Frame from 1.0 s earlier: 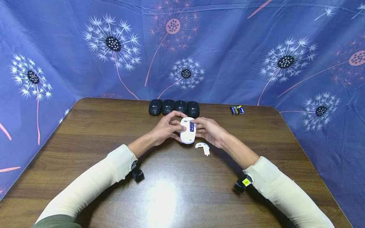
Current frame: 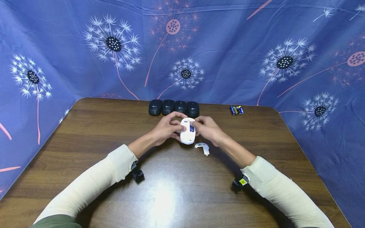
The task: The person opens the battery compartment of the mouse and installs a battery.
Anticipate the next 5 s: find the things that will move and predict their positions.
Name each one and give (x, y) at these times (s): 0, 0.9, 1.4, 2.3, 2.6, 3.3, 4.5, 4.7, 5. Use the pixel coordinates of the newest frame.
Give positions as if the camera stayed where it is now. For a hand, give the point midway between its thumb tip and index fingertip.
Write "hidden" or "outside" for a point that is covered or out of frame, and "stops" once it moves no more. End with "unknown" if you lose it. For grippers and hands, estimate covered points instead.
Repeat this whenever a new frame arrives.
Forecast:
white computer mouse: (188, 131) (185, 139) (185, 144) stops
blue AA battery: (192, 127) (189, 136) (189, 140) stops
left hand: (189, 124) (186, 132) (186, 137) (186, 138) (186, 136) (185, 126) (193, 113) stops
right hand: (194, 125) (191, 132) (192, 136) (193, 138) (194, 137) (199, 130) (202, 117) (201, 115) (199, 115)

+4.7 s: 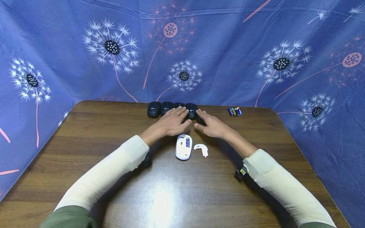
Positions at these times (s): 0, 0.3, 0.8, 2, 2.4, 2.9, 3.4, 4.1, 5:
black computer mouse: (192, 111) (192, 111) (191, 111) (197, 114) (198, 113) (198, 114) (198, 114) (202, 113) (202, 116)
left hand: (192, 115) (194, 115) (194, 115) (201, 116) (198, 113) (197, 115) (198, 116) (200, 113) (202, 113)

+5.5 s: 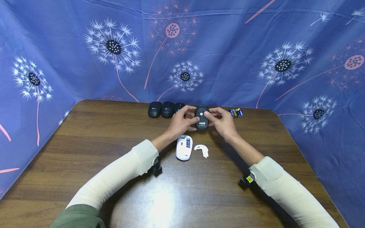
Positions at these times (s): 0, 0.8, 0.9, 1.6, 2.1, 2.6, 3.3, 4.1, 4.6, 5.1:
black curved battery cover: (204, 110) (202, 113) (202, 114) (200, 114) (200, 111) (203, 106) (211, 105) (218, 125) (218, 137) (217, 142)
right hand: (210, 112) (207, 115) (207, 115) (203, 116) (204, 113) (207, 107) (216, 107) (225, 126) (225, 138) (224, 144)

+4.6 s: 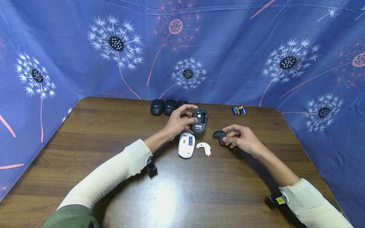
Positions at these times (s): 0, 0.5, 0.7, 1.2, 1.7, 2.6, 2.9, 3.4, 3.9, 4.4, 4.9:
black curved battery cover: (221, 135) (220, 141) stops
right hand: (227, 136) (227, 142) (226, 143) (226, 145) (231, 139) (244, 121) (247, 117) (252, 113) (252, 111) (251, 111) (249, 110)

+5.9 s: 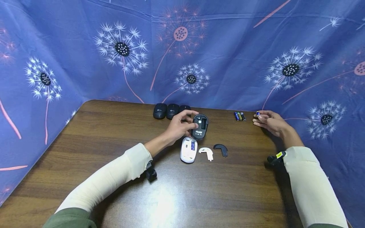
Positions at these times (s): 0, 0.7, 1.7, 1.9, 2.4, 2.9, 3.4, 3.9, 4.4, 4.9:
blue and yellow AA battery: (257, 115) (257, 115) (255, 119) (252, 119) (243, 120) (230, 121) (219, 119) (212, 117) (205, 119) (203, 122)
right hand: (263, 114) (263, 114) (260, 117) (258, 117) (249, 117) (234, 119) (224, 117) (217, 115) (210, 116) (207, 119)

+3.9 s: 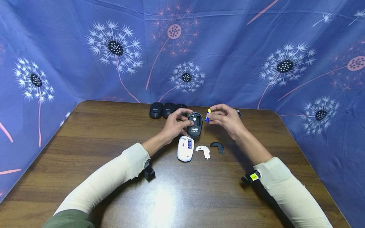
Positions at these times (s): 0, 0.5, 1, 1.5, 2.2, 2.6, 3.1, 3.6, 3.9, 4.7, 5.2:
blue and yellow AA battery: (208, 115) (201, 117) (199, 121) (200, 120) (199, 118) (199, 119) (199, 119) (198, 118) (198, 118) (199, 117) (204, 118)
right hand: (213, 113) (206, 114) (203, 117) (206, 115) (202, 115) (203, 116) (201, 115) (200, 115) (201, 114) (204, 117) (210, 117)

